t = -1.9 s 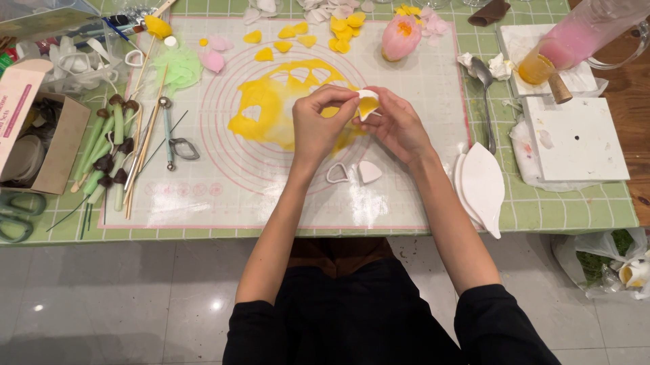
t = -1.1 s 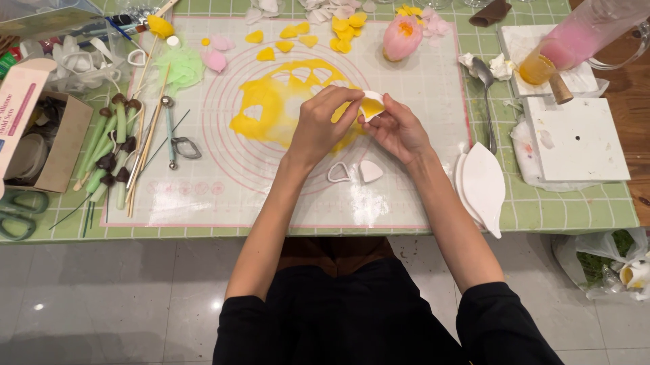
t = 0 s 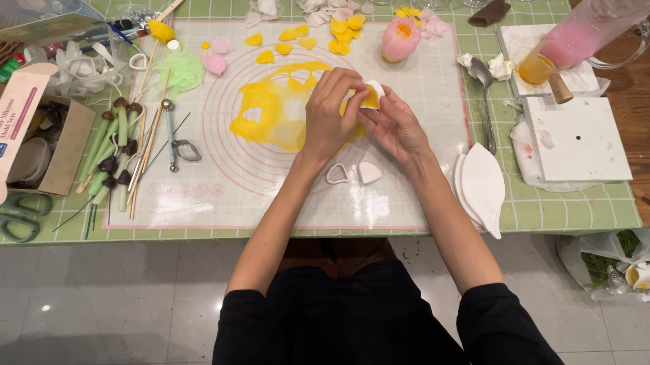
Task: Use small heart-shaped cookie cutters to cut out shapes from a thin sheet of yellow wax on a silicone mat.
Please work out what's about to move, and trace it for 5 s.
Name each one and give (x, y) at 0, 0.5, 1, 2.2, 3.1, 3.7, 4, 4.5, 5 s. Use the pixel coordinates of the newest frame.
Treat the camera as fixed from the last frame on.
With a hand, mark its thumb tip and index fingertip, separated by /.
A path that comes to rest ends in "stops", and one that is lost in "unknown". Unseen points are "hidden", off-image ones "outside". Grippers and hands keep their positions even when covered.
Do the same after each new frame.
white concave petal mold half: (374, 93) (376, 91) (381, 94) (390, 107) hidden hidden hidden hidden hidden
white heart-shaped cutter: (337, 174) (337, 174) (337, 174) (268, 120) (268, 105) (264, 108) (264, 109) (268, 104) hidden
yellow wax petal: (370, 98) (371, 97) (299, 51) (242, 69) stops
left hand: (364, 92)/(359, 88) (371, 101)/(364, 91) (292, 49)/(291, 49) (277, 126)/(271, 96) (267, 113)/(267, 101) (264, 114)/(261, 108) (265, 115)/(260, 112) (269, 110)/(263, 107) (282, 86)/(278, 69)
right hand: (383, 98)/(371, 83) (393, 91)/(367, 80) (403, 84)/(373, 82) (391, 81)/(384, 91) (280, 112)/(277, 96) (279, 117)/(279, 101) (280, 119)/(280, 103) (281, 114)/(281, 98) (304, 101)/(303, 80)

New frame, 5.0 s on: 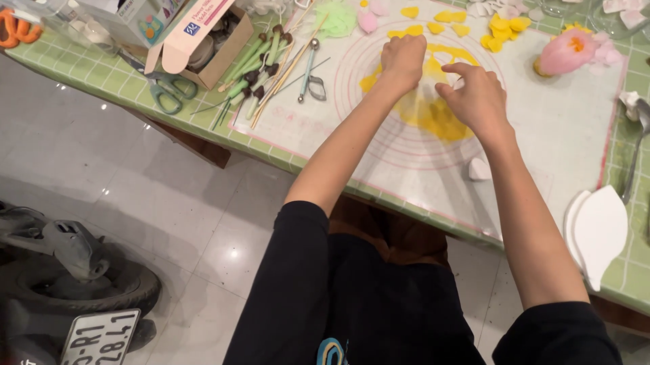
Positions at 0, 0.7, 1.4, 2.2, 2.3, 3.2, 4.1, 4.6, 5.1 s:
white concave petal mold half: hidden (481, 91) (476, 103) (493, 108) (496, 108) (486, 122) (463, 134) (454, 136) (457, 135)
white heart-shaped cutter: hidden hidden (412, 53) (452, 88) (455, 89) (450, 105) (386, 174) stops
yellow wax petal: hidden hidden hidden (449, 89) (452, 90) (446, 105) (434, 108) (446, 136) (457, 137)
left hand: (411, 72)/(415, 55) (406, 58)/(410, 52) (425, 56)/(420, 50) (462, 82)/(464, 77) (464, 82)/(461, 79) (450, 101)/(449, 91) (427, 108)/(425, 109) (449, 133)/(441, 129) (462, 127)/(451, 122)
right hand: (438, 88)/(444, 69) (459, 87)/(465, 73) (450, 95)/(455, 82) (466, 95)/(467, 85) (466, 95)/(468, 83) (464, 108)/(458, 104) (449, 116)/(439, 116) (470, 119)/(445, 119) (478, 118)/(452, 119)

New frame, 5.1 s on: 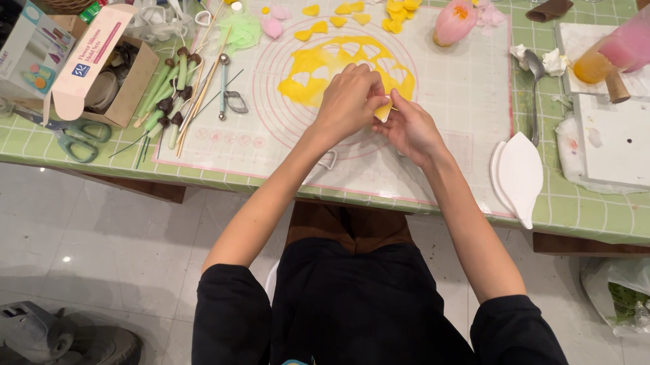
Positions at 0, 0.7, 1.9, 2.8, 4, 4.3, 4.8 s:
white concave petal mold half: (384, 109) (415, 98) (419, 104) (391, 94) (411, 94) (411, 104) (411, 97)
white convex petal mold half: (404, 150) (404, 150) (413, 103) (390, 97) (366, 128) (368, 142) (368, 142)
yellow wax petal: (383, 111) (416, 98) hidden hidden (411, 94) (411, 103) (404, 98)
left hand: (384, 100)/(374, 98) (401, 92)/(386, 83) (417, 117)/(420, 79) (381, 95)/(384, 88) (368, 140)/(366, 118) (386, 104)/(389, 88) (414, 106)/(390, 107)
right hand: (396, 89)/(376, 96) (434, 85)/(408, 84) (425, 96)/(405, 90) (388, 94)/(381, 87) (427, 92)/(408, 80) (428, 100)/(409, 95) (416, 102)/(404, 91)

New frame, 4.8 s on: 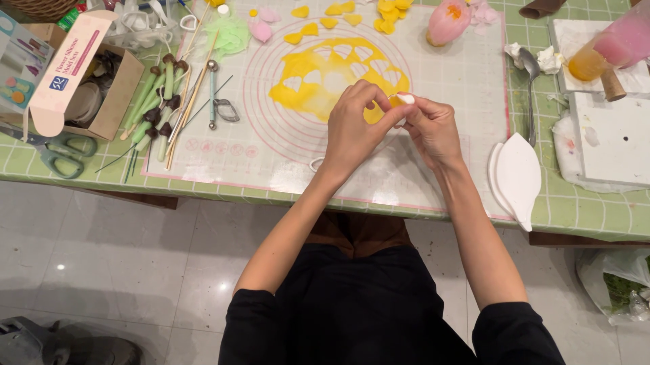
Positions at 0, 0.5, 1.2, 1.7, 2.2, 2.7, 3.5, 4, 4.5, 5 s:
white concave petal mold half: (404, 100) (396, 94) (416, 67) (432, 66) (433, 68) (431, 69) (435, 82) hidden hidden hidden
white heart-shaped cutter: (317, 164) (317, 164) (317, 164) (317, 164) (317, 164) (317, 164) (327, 131) (377, 80) stops
yellow wax petal: (397, 102) (387, 93) (302, 17) (280, 30) (290, 31) (299, 32) (299, 24) stops
left hand: (407, 111)/(383, 113) (385, 91)/(380, 94) (301, 14)/(286, 15) (267, 41)/(263, 41) (273, 28)/(274, 27) (295, 25)/(287, 21) (327, 142)/(332, 119) (375, 87)/(382, 58) (378, 90)/(381, 62) (374, 86)/(373, 77)
right hand: (409, 105)/(396, 94) (398, 95)/(394, 79) (435, 59)/(415, 54) (449, 58)/(429, 50) (449, 59)/(427, 52) (447, 60)/(425, 54) (434, 60)/(431, 61) (390, 87)/(393, 70) (382, 92)/(386, 79) (381, 92)/(387, 81)

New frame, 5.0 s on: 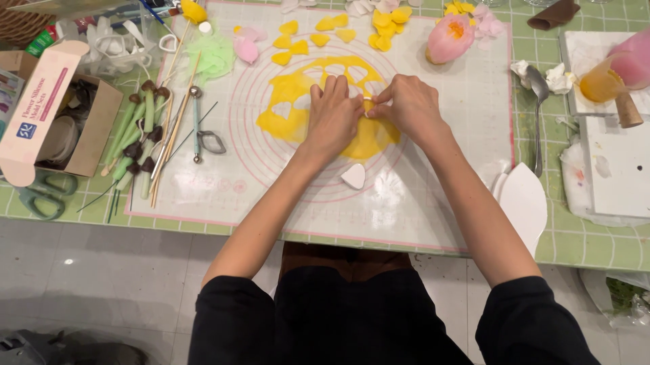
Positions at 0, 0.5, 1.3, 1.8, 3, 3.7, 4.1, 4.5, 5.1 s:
white concave petal mold half: hidden hidden (427, 113) (431, 112) hidden (429, 146) (421, 146) (414, 145) (402, 140)
white heart-shaped cutter: (367, 105) (368, 104) (370, 107) (372, 110) (392, 124) (387, 148) (384, 203) (390, 206) (390, 206)
yellow wax petal: hidden hidden hidden hidden (395, 114) (392, 136) (417, 117) (402, 119) (402, 142)
left hand: (362, 110)/(361, 101) (362, 106)/(360, 101) (365, 92)/(372, 88) (365, 111)/(369, 88) (394, 108)/(405, 103) (391, 122)/(393, 118) (382, 180)/(388, 163) (395, 125)/(391, 124) (397, 147)/(384, 142)
right hand: (370, 115)/(377, 102) (370, 117)/(376, 102) (431, 83)/(422, 80) (445, 93)/(433, 83) (404, 122)/(407, 97) (403, 137)/(398, 136) (430, 125)/(423, 124) (442, 122)/(408, 123) (415, 137)/(393, 124)

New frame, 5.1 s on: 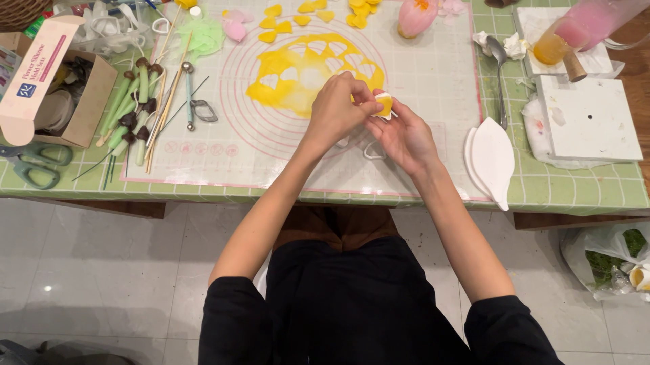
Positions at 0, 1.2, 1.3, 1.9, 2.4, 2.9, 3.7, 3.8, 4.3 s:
white convex petal mold half: (342, 141) (342, 136) (345, 123) (376, 104) (380, 106) (379, 109) (376, 108) (379, 103) (367, 108)
left hand: (379, 108)/(367, 106) (343, 149)/(348, 123) (353, 136)/(350, 109) (393, 109)/(370, 92) (377, 115)/(360, 79) (378, 109)/(372, 96) (374, 107)/(370, 97) (378, 103)/(374, 92) (360, 95)/(360, 91)
right hand: (395, 100)/(374, 91) (407, 94)/(387, 88) (408, 93)/(387, 89) (406, 97)/(382, 87) (392, 103)/(381, 88) (385, 109)/(379, 97) (382, 106)/(377, 97) (386, 101)/(379, 90) (376, 105)/(368, 92)

